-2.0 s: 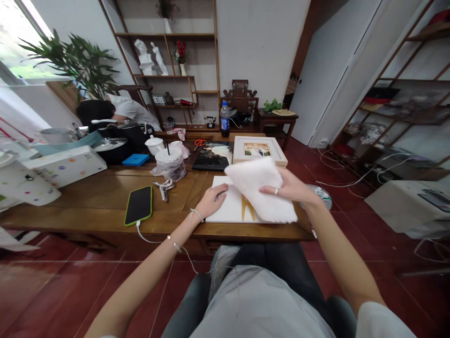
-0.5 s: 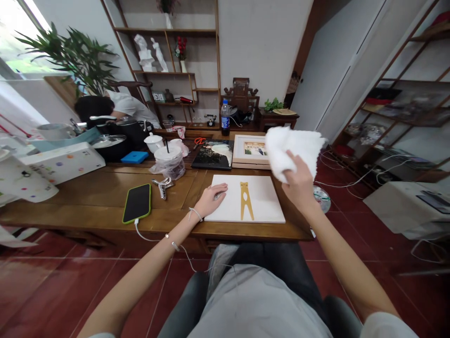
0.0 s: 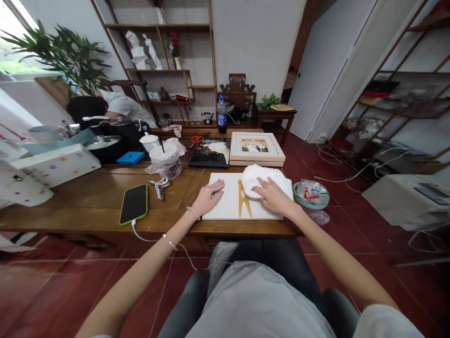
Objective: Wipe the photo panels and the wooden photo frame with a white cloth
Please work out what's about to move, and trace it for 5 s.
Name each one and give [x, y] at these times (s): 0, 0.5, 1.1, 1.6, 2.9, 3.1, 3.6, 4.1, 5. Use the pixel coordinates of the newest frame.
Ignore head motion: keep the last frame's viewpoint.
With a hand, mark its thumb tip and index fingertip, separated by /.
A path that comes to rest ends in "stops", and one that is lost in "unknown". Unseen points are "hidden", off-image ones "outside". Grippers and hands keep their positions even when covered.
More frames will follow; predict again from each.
white cloth: [266, 183] [279, 197] [259, 181] [262, 197] [252, 184] [248, 181] [250, 204] [245, 186] [247, 155]
left hand: [224, 192]/[228, 184] [224, 191]/[228, 185] [224, 191]/[228, 185] [223, 192]/[228, 185] [224, 191]/[228, 184] [224, 190]/[229, 185] [223, 190]/[228, 185] [218, 183]/[225, 180] [224, 192]/[229, 186]
right hand: [267, 199]/[252, 192] [294, 201]/[273, 195] [263, 197]/[248, 189] [265, 216]/[245, 206] [241, 193]/[233, 185] [239, 193]/[230, 186] [249, 224]/[234, 218] [229, 201]/[223, 194] [253, 169]/[245, 165]

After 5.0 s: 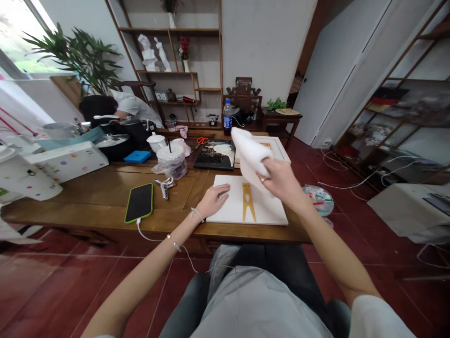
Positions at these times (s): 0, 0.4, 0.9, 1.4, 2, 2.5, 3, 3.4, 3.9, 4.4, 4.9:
white cloth: [253, 160] [236, 177] [269, 184] [270, 178] [271, 220] [262, 182] [269, 213] [265, 188] [261, 192] [264, 199] [256, 189]
right hand: [260, 174]/[251, 169] [240, 188]/[229, 184] [279, 189]/[269, 184] [274, 189]/[260, 183] [295, 237]/[275, 236] [271, 194]/[255, 188] [268, 232]/[253, 225] [261, 202]/[249, 194] [260, 209]/[244, 204] [262, 199]/[250, 196] [252, 206]/[238, 201]

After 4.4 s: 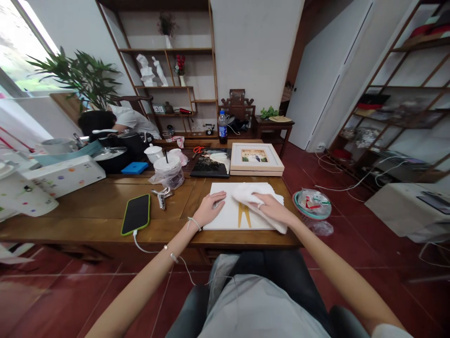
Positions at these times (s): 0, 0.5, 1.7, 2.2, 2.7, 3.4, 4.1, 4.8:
white cloth: [259, 204] [251, 195] [252, 214] [250, 192] [240, 219] [237, 171] [272, 189] [260, 190]
left hand: [225, 202]/[229, 197] [225, 202]/[230, 197] [223, 201]/[229, 197] [223, 201]/[229, 196] [219, 195]/[225, 190] [224, 203]/[228, 197] stops
right hand: [257, 204]/[245, 201] [247, 212]/[234, 207] [245, 235]/[234, 231] [244, 200]/[233, 196] [232, 240]/[225, 238] [241, 184]/[230, 182] [282, 198]/[268, 192] [264, 203]/[250, 199]

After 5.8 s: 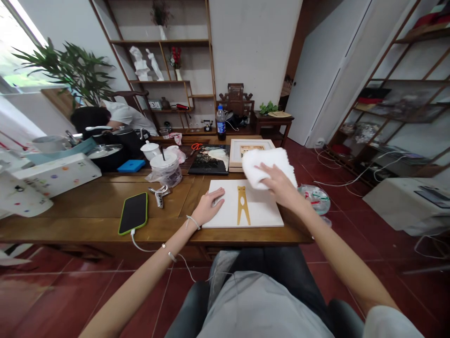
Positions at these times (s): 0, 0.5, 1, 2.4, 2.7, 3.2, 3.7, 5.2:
white cloth: [268, 168] [255, 191] [258, 220] [239, 187] [240, 218] [251, 195] [247, 203] [282, 192]
white photo panel with couple portrait: [243, 203] [243, 203] [243, 203] [243, 203] [243, 203] [243, 203] [243, 203] [209, 205]
right hand: [273, 190]/[258, 186] [253, 206]/[241, 202] [259, 244]/[241, 238] [226, 200]/[220, 194] [244, 232]/[232, 233] [258, 215]/[246, 210] [237, 233]/[236, 223] [276, 203]/[283, 208]

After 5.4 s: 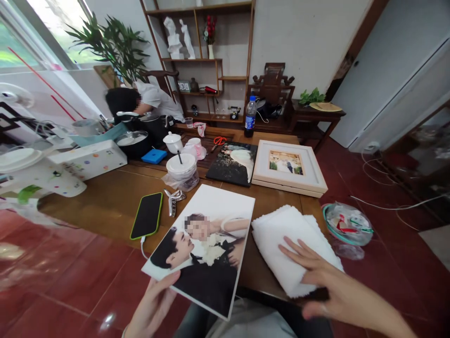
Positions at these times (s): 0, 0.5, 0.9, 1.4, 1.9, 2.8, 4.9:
white photo panel with couple portrait: [204, 247] [208, 240] [207, 230] [210, 206] [211, 201] [224, 182] hidden
black photo panel with bride portrait: [232, 163] [232, 163] [233, 161] [230, 154] [231, 153] [231, 155] [248, 171]
left hand: [180, 271]/[175, 247] [189, 260]/[180, 237] [191, 246]/[182, 229] [200, 228]/[194, 213] [203, 223]/[196, 210] [222, 192]/[215, 194] [285, 228]/[260, 187]
right hand: [306, 298]/[303, 290] [226, 186]/[224, 165] [222, 180]/[223, 164] [219, 164]/[225, 157] [220, 164]/[226, 157] [226, 169]/[224, 159] [279, 205]/[253, 184]

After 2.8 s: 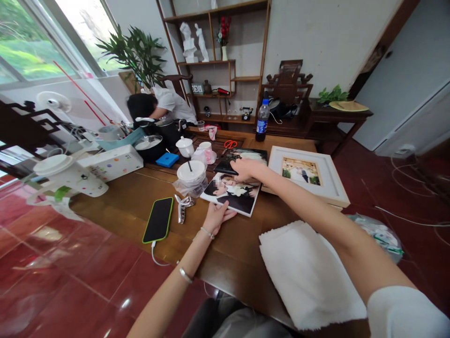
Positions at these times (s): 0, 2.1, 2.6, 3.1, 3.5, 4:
white cloth: [308, 274] [308, 274] [308, 274] [305, 259] [399, 272] [314, 260]
white photo panel with couple portrait: [232, 192] hidden hidden [242, 197] stops
black photo panel with bride portrait: [241, 162] [258, 189] [245, 233] [249, 254] [252, 269] [261, 253]
left hand: [230, 201]/[223, 203] [296, 259]/[270, 206] [239, 290]/[226, 286] unknown
right hand: [235, 178]/[234, 167] [290, 234]/[262, 209] outside [332, 308]/[310, 280] [418, 325]/[429, 315] [329, 310]/[308, 279]

